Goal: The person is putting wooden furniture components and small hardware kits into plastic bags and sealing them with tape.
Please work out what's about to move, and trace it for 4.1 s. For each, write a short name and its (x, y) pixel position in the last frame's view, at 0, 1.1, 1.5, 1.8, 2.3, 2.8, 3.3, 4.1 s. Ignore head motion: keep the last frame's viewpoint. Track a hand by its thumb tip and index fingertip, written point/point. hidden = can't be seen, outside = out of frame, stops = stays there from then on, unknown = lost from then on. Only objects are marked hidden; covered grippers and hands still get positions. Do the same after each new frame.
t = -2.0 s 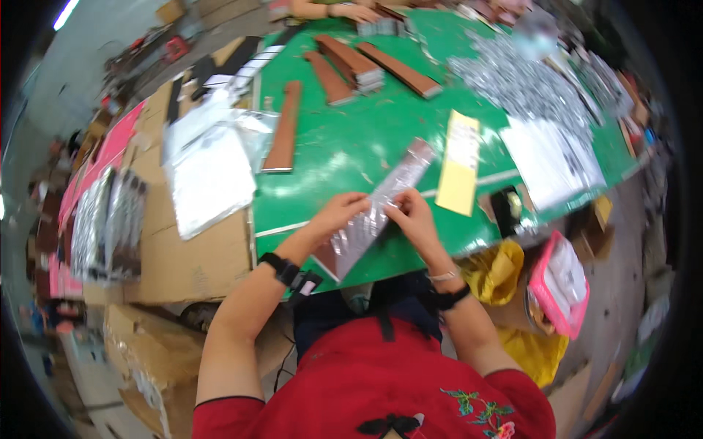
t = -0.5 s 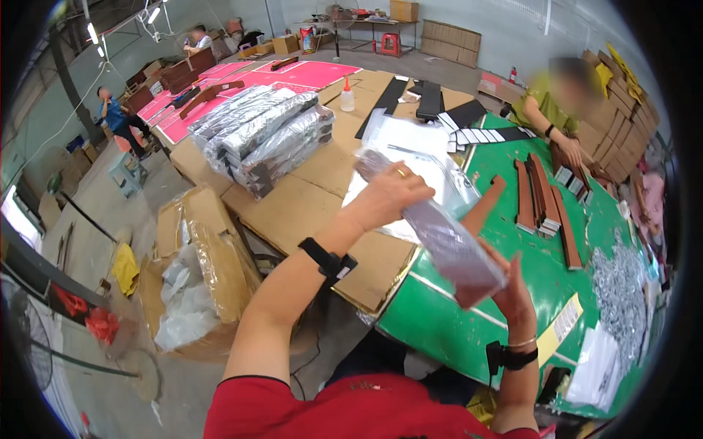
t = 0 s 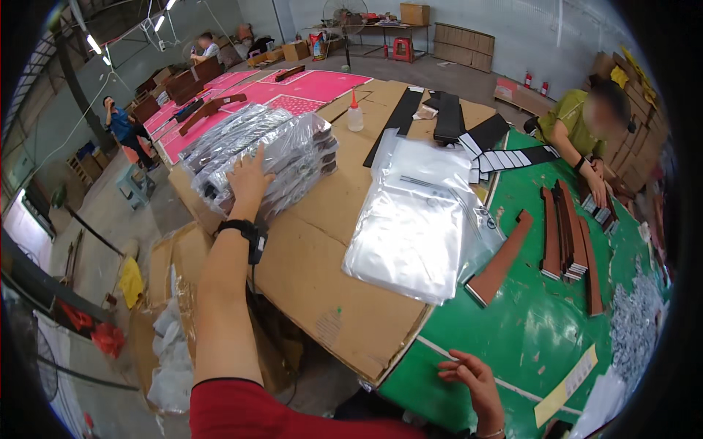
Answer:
plastic-wrapped pack of wooden legs: (267, 154) (282, 163) stops
thin translucent plastic wrapping sheet: hidden hidden hidden (110, 295) (458, 356) (471, 374) (470, 379) (478, 366)
left hand: (273, 177)/(260, 151) (346, 348)/(335, 316) (176, 339)/(177, 327) (102, 286)/(106, 275) (393, 393)/(408, 370) (456, 334)/(458, 335) (434, 359)/(445, 328) (460, 385)/(485, 348)
right hand: (460, 367)/(454, 353) (416, 372)/(407, 357) (402, 382)/(392, 368) (402, 388)/(393, 373) (465, 358)/(462, 337) (507, 381)/(511, 373) (509, 355)/(523, 340) (497, 389)/(504, 372)

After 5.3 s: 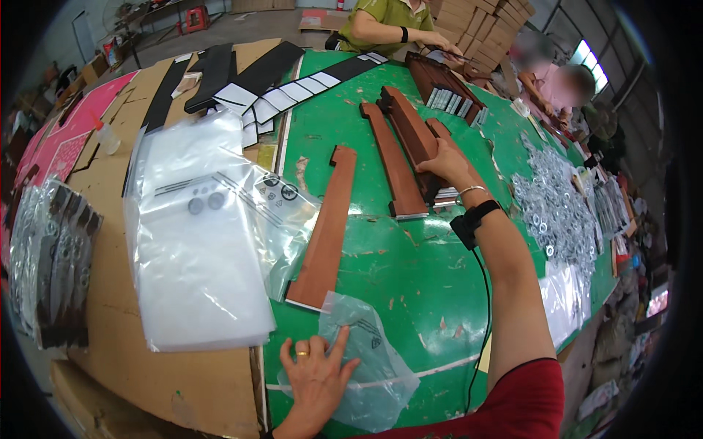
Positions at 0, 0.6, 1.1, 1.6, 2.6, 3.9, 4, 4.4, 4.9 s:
thin translucent plastic wrapping sheet: (357, 362) (374, 376) (378, 383) (346, 387) (381, 371) (373, 357) stops
bundle of brown wooden legs: (417, 143) (463, 292) (437, 321) (359, 400) (361, 398) (364, 395) (364, 394) (385, 401) (384, 399)
single brown wooden leg: hidden hidden hidden hidden (356, 379) (359, 379) (359, 378) (386, 351) (478, 313)
left hand: (354, 362)/(344, 331) (375, 370)/(376, 335) (367, 377)/(364, 342) (379, 413)/(372, 396) (373, 424)/(369, 416) (312, 415)/(305, 417) (322, 415)/(317, 415) (360, 402)/(387, 385) (358, 406)/(373, 380)
right hand: (418, 171)/(439, 141) (474, 344)/(462, 284) (434, 354)/(440, 302) (392, 424)/(376, 370) (414, 399)/(411, 371) (417, 399)/(420, 374) (417, 399)/(420, 373) (421, 389)/(403, 355) (476, 370)/(476, 331)

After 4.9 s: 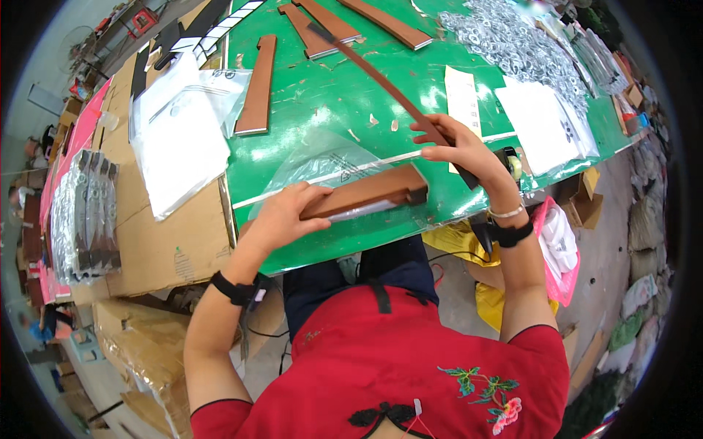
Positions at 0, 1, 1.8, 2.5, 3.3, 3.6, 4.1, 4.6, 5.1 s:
thin translucent plastic wrapping sheet: (324, 167) (319, 138) (297, 168) (310, 159) (310, 159) (310, 159) (310, 159) (310, 159) hidden
bundle of brown wooden legs: (338, 205) (324, 159) (321, 181) (316, 175) stops
yellow label backing sheet: (462, 108) (462, 108) (462, 108) (462, 108) (446, 144) (442, 150) (448, 142) (458, 132) (458, 132)
white barcode sticker: hidden hidden hidden (465, 124) (465, 124) (454, 127) (436, 133) (393, 150) (334, 174)
left hand: (324, 224)/(329, 191) (310, 192)/(306, 143) (305, 212)/(305, 166) (456, 159)/(446, 124) (439, 158)/(443, 132) (447, 156)/(445, 148) (428, 122)/(427, 126) (388, 139)/(388, 134) (321, 180)/(305, 153)
right hand: (423, 157)/(418, 126) (469, 151)/(448, 149) (522, 100)/(524, 90) (468, 159)/(471, 138) (445, 164)/(445, 150) (446, 166)/(448, 153) (457, 166)/(461, 145) (443, 163)/(448, 149) (344, 162)/(345, 171)

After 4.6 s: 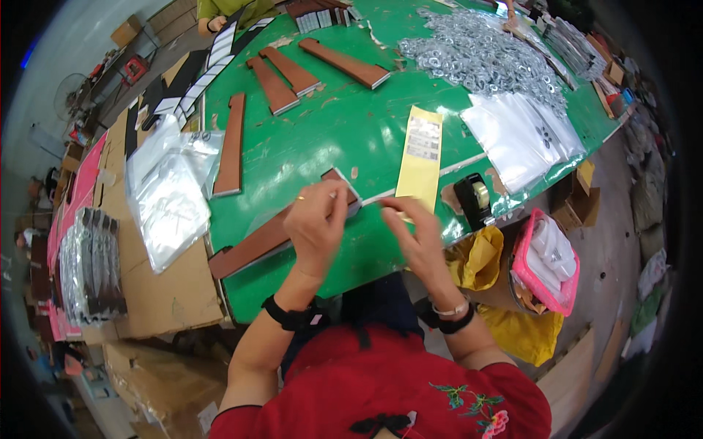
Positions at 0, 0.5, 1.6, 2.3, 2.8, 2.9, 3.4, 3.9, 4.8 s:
thin translucent plastic wrapping sheet: (264, 217) hidden (280, 223) (285, 224) (287, 223) (288, 222) (272, 214) (272, 214) hidden
white barcode sticker: (351, 196) (294, 230) (281, 224) (292, 226) (292, 225) (292, 224) stops
clear printed plastic bag: hidden hidden hidden (172, 202) (175, 204) (175, 201) (173, 215) (184, 220) (228, 222)
clear printed plastic bag: hidden hidden hidden hidden hidden hidden (175, 212) (187, 216) (112, 196)
left hand: (339, 191)/(338, 186) (285, 235)/(269, 212) (294, 244)/(288, 230) (203, 204)/(195, 202) (201, 195)/(199, 199) (186, 190)/(187, 195) (187, 198)/(196, 206) (209, 227)/(213, 227) (107, 200)/(96, 198)
right hand: (399, 203)/(404, 187) (303, 217)/(308, 224) (297, 217)/(299, 213) (307, 232)/(307, 225) (307, 229)/(307, 223) (307, 227)/(306, 221) (207, 235)/(210, 227) (216, 224)/(217, 225) (257, 190)/(255, 192)

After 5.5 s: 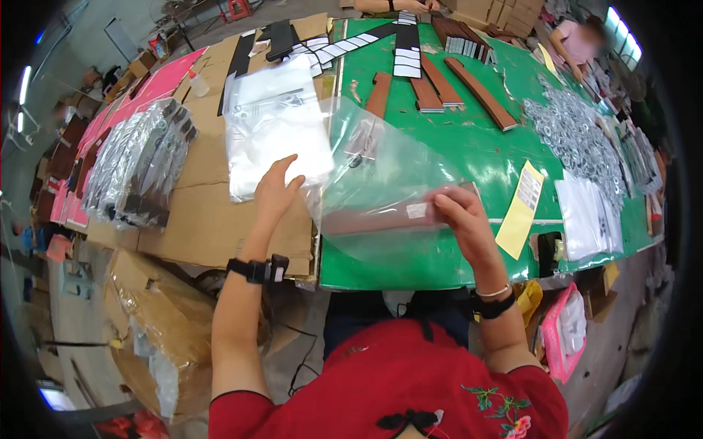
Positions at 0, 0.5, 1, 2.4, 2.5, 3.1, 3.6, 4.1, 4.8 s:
thin translucent plastic wrapping sheet: hidden hidden hidden hidden hidden hidden (394, 185) (404, 214) (389, 216)
clear printed plastic bag: (384, 187) (420, 244) (411, 230) (350, 288) (346, 289) (214, 266) (315, 276) (341, 284) (368, 292)
left hand: (302, 178)/(294, 159) (365, 175)/(346, 149) (341, 199)/(322, 183) (287, 302)/(288, 294) (278, 298)/(278, 286) (165, 326)/(152, 305) (400, 262)/(418, 218) (404, 243)/(399, 244) (394, 242)/(399, 246)
right hand: (438, 200)/(425, 200) (518, 238)/(505, 247) (506, 237)/(492, 236) (338, 302)/(335, 293) (331, 307)/(327, 292) (397, 194)/(404, 181) (402, 179)/(404, 175) (407, 214)/(409, 208) (405, 236)/(407, 216)

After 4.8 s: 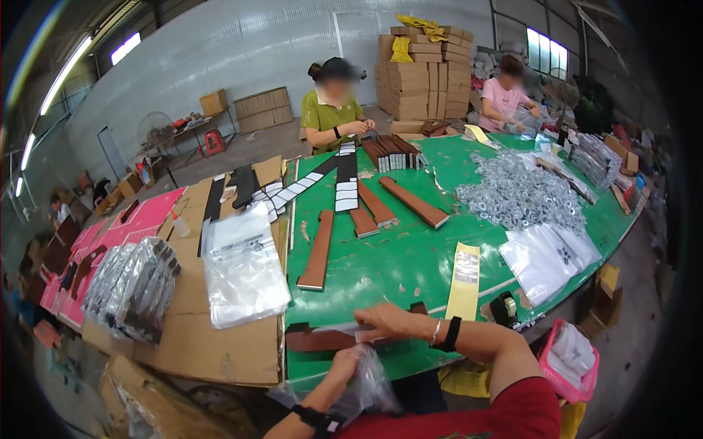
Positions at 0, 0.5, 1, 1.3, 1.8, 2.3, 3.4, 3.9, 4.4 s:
thin translucent plastic wrapping sheet: (346, 328) (354, 317) (390, 357) (373, 363) (372, 343) hidden hidden hidden hidden
bundle of brown wooden legs: (354, 335) (359, 326) (389, 362) (377, 371) (377, 359) (331, 314) (341, 299) (358, 309) (389, 287)
white barcode sticker: hidden hidden (417, 376) (400, 381) (382, 362) (336, 320) hidden hidden (388, 290)
clear printed plastic bag: (341, 393) (196, 289) (263, 292) (288, 289) (278, 286) (331, 293) (321, 271) (355, 302) (388, 294)
left hand: (357, 349)/(364, 352) (109, 244)/(106, 203) (303, 300)/(309, 287) (319, 285)/(306, 279) (339, 294)/(343, 271) (391, 330)/(390, 310) (361, 328)/(346, 300) (370, 356)/(365, 339) (354, 351)/(342, 320)
right hand: (363, 342)/(363, 326) (370, 335)/(369, 311) (400, 369)/(386, 349) (385, 377)/(373, 359) (371, 352)/(368, 343) (341, 324)/(347, 318) (379, 345)/(374, 317) (372, 353)/(368, 313) (373, 314)/(371, 313)

